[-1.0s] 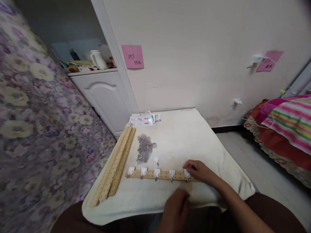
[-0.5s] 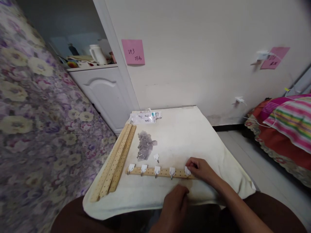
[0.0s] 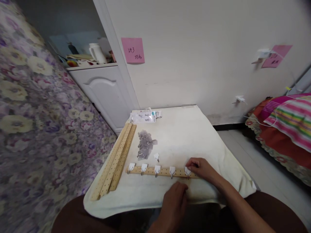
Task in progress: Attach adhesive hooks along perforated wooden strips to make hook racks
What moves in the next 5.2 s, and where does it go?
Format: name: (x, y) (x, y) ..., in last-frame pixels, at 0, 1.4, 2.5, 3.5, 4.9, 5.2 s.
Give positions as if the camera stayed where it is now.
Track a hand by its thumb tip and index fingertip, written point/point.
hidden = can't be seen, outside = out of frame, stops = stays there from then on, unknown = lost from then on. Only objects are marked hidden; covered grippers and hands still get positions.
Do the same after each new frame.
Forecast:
left hand: (184, 195)/(189, 193) (183, 189)/(188, 176) (183, 189)/(188, 176) (183, 189)/(188, 175) (184, 188)/(189, 176) (159, 159)/(162, 156)
right hand: (189, 168)/(188, 169) (190, 169)/(188, 170) (190, 169)/(188, 170) (190, 169)/(188, 170) (200, 153)/(198, 151) (199, 154)/(197, 153)

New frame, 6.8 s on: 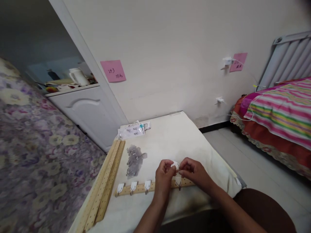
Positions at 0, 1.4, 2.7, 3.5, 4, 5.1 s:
white adhesive hook: (175, 166) (195, 178) stops
left hand: (175, 166)/(172, 165) (202, 210)/(205, 215) (192, 202)/(194, 184) (191, 200)/(195, 182) (191, 201)/(194, 182) (175, 228)/(181, 224)
right hand: (180, 172)/(181, 170) (197, 175)/(196, 175) (197, 175)/(196, 175) (197, 178)/(196, 176) (196, 179)/(195, 175) (196, 164)/(196, 166)

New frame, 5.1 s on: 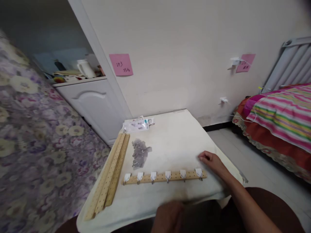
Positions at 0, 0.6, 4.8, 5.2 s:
perforated wooden strip with white hooks: (162, 176) (159, 179) (197, 137) (197, 137)
left hand: (179, 214)/(185, 211) (140, 203)/(143, 202) unknown
right hand: (200, 158)/(200, 160) (161, 183)/(161, 176) (178, 167)/(178, 170) (177, 171)/(179, 175)

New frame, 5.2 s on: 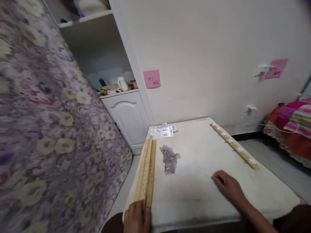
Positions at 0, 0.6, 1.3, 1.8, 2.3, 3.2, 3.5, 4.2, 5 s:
perforated wooden strip: (151, 172) (151, 172) (151, 172) (152, 170) (162, 175) (197, 184) (195, 181) (197, 182) (200, 183)
right hand: (215, 177)/(216, 181) (210, 179)/(210, 181) (156, 196)/(157, 191) (153, 190)/(155, 191) (175, 194)/(173, 195) (234, 187)/(228, 182) (230, 182)/(224, 173) (233, 181)/(230, 176) (175, 174)/(172, 173)

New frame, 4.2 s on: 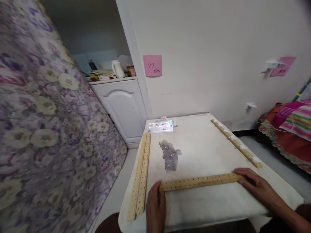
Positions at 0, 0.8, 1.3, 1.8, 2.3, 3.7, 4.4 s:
perforated wooden strip: (201, 181) (205, 182) (206, 183) stops
clear adhesive hook: hidden (173, 169) (175, 167) (178, 172) (167, 192) (164, 191) (163, 187)
left hand: (161, 193)/(159, 183) (161, 193)/(160, 185) (160, 194)/(160, 185) (160, 194)/(160, 188) (168, 199)/(168, 194) (160, 200)/(163, 199) (161, 195)/(162, 190)
right hand: (239, 180)/(234, 174) (176, 172)/(173, 170) (178, 166)/(179, 167) (181, 168)/(182, 170) (169, 194)/(170, 196) (167, 181)/(167, 183) (165, 178)/(164, 179)

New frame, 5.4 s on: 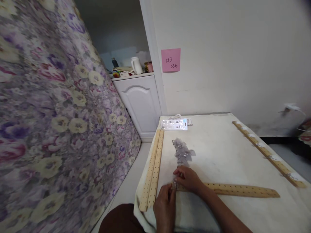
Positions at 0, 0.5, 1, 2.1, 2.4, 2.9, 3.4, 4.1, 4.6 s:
perforated wooden strip: (227, 189) (227, 189) (227, 189) (215, 187) stops
clear adhesive hook: (175, 182) (175, 182) (175, 183) (166, 177) stops
clear adhesive hook: hidden hidden hidden hidden hidden (191, 156) (190, 170) (183, 192) (185, 188)
left hand: (174, 189)/(174, 187) (174, 188)/(173, 187) (173, 190)/(173, 187) (172, 193)/(173, 199) (173, 192)/(173, 197) (172, 191)/(173, 195) (178, 194)/(179, 196) (182, 196)/(179, 186) (182, 197)/(181, 189)
right hand: (178, 181)/(175, 175) (177, 182)/(175, 176) (177, 182)/(174, 175) (200, 188)/(196, 181) (197, 184)/(195, 178) (191, 163)/(191, 165) (193, 173)/(194, 173) (191, 192)/(188, 193) (190, 182)/(185, 181)

